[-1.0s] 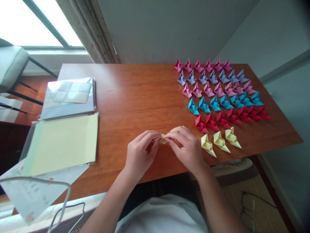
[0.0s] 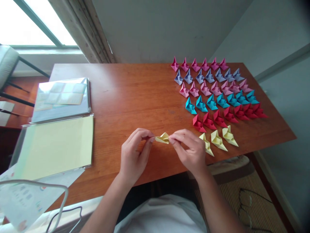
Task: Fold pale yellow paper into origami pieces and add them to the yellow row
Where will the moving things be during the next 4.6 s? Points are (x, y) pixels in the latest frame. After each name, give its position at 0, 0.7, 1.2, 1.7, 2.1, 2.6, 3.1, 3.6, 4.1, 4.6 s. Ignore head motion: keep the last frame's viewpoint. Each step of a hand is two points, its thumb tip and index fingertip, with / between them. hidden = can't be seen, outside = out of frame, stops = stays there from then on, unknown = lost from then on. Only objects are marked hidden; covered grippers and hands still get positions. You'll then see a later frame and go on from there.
pale yellow origami boat: (163, 138) (162, 135) (193, 133) (247, 133) (242, 132) stops
left hand: (152, 138)/(154, 141) (147, 137)/(149, 137) (148, 137)/(152, 133) (152, 138)/(156, 136) (152, 138)/(156, 136) (153, 138)/(157, 136) (153, 138)/(157, 137) (154, 138)/(157, 136) (154, 139)/(158, 138) (130, 141)/(133, 133)
right hand: (173, 139)/(168, 140) (178, 136)/(175, 138) (208, 141)/(207, 140) (254, 142)/(254, 140) (250, 141)/(250, 140) (251, 142)/(249, 140) unknown

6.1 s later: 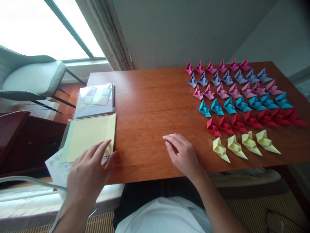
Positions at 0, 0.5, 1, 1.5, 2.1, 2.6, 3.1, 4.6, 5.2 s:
pale yellow paper sheet: (92, 135) (92, 135) (92, 135) (92, 134) (92, 134) (92, 135) (92, 134) (163, 129) (161, 133)
left hand: (114, 151)/(110, 140) (106, 152)/(106, 143) (102, 149)/(101, 139) (109, 151)/(107, 143) (110, 151)/(108, 143) (105, 150)/(105, 142) (105, 148)/(102, 142) (167, 155)/(171, 153) (143, 146)/(139, 142)
right hand: (169, 143)/(162, 139) (169, 143)/(162, 140) (169, 143)/(162, 141) (169, 143)/(162, 140) (169, 143)/(162, 140) (169, 143)/(162, 141) (169, 143)/(162, 140) (183, 143)/(178, 130) (185, 140)/(190, 124)

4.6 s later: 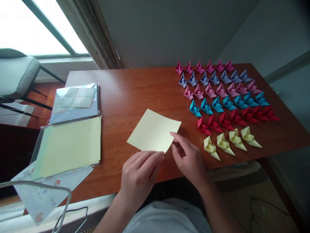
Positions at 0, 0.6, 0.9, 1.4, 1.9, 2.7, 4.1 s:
pale yellow paper sheet: (154, 132) (152, 137) (155, 139) (163, 139) (159, 143) (161, 148) (162, 147)
left hand: (159, 160)/(164, 158) (133, 153)/(128, 148) (126, 147)/(126, 141) (147, 149)/(144, 128) (148, 143)/(141, 136) (153, 146)/(147, 136) (150, 145)/(144, 138)
right hand: (175, 145)/(169, 133) (177, 143)/(181, 126) (176, 140)/(174, 140) (187, 137)/(182, 136) (180, 143)/(179, 147) (181, 139)/(182, 137) (182, 139)/(188, 129)

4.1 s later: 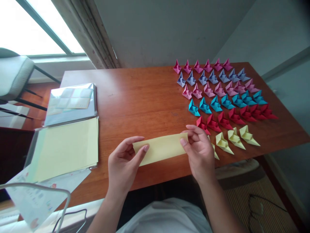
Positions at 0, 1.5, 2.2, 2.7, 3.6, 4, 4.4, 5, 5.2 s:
right hand: (181, 139)/(187, 129) (180, 137)/(179, 141) (181, 137)/(181, 143) (181, 138)/(181, 142) (183, 138)/(182, 140) (184, 138)/(183, 139) (185, 139)/(184, 140) (184, 140)/(183, 140) (184, 140)/(183, 142)

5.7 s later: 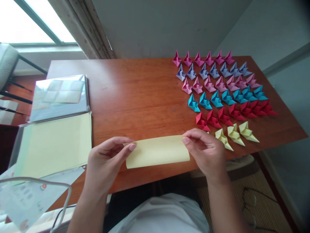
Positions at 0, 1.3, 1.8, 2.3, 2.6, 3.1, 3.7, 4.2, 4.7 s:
pale yellow paper sheet: (156, 151) (151, 131) stops
left hand: (135, 144)/(131, 144) (136, 124)/(142, 122) (142, 125)/(146, 128) (153, 153)/(152, 133) (164, 172)/(153, 133) (162, 184)/(154, 133) (144, 190)/(153, 140) (135, 186)/(132, 155) (149, 155)/(150, 141)
right hand: (183, 138)/(182, 141) (170, 120)/(165, 122) (161, 123)/(158, 126) (159, 144)/(153, 131) (161, 149)/(152, 134) (181, 150)/(175, 133) (171, 152)/(162, 136) (171, 149)/(164, 135) (169, 142)/(165, 139)

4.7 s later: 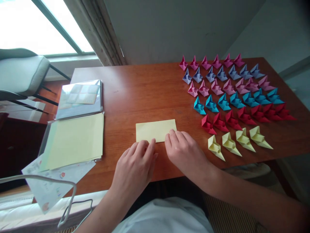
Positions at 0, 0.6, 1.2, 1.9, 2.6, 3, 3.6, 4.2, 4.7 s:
pale yellow paper sheet: (156, 131) (156, 129) (160, 126) (166, 141) (166, 122) (162, 124) (166, 134) stops
left hand: (153, 154)/(155, 141) (152, 143)/(158, 139) (155, 137)/(155, 136) (161, 137)/(161, 136) (162, 135)/(166, 128) (159, 128)/(160, 127) (161, 130)/(162, 130) stops
right hand: (173, 142)/(170, 139) (171, 138)/(169, 143) (169, 138)/(166, 140) (165, 133)/(165, 131) (168, 130)/(164, 127) (167, 134)/(160, 128) (168, 126)/(169, 127) stops

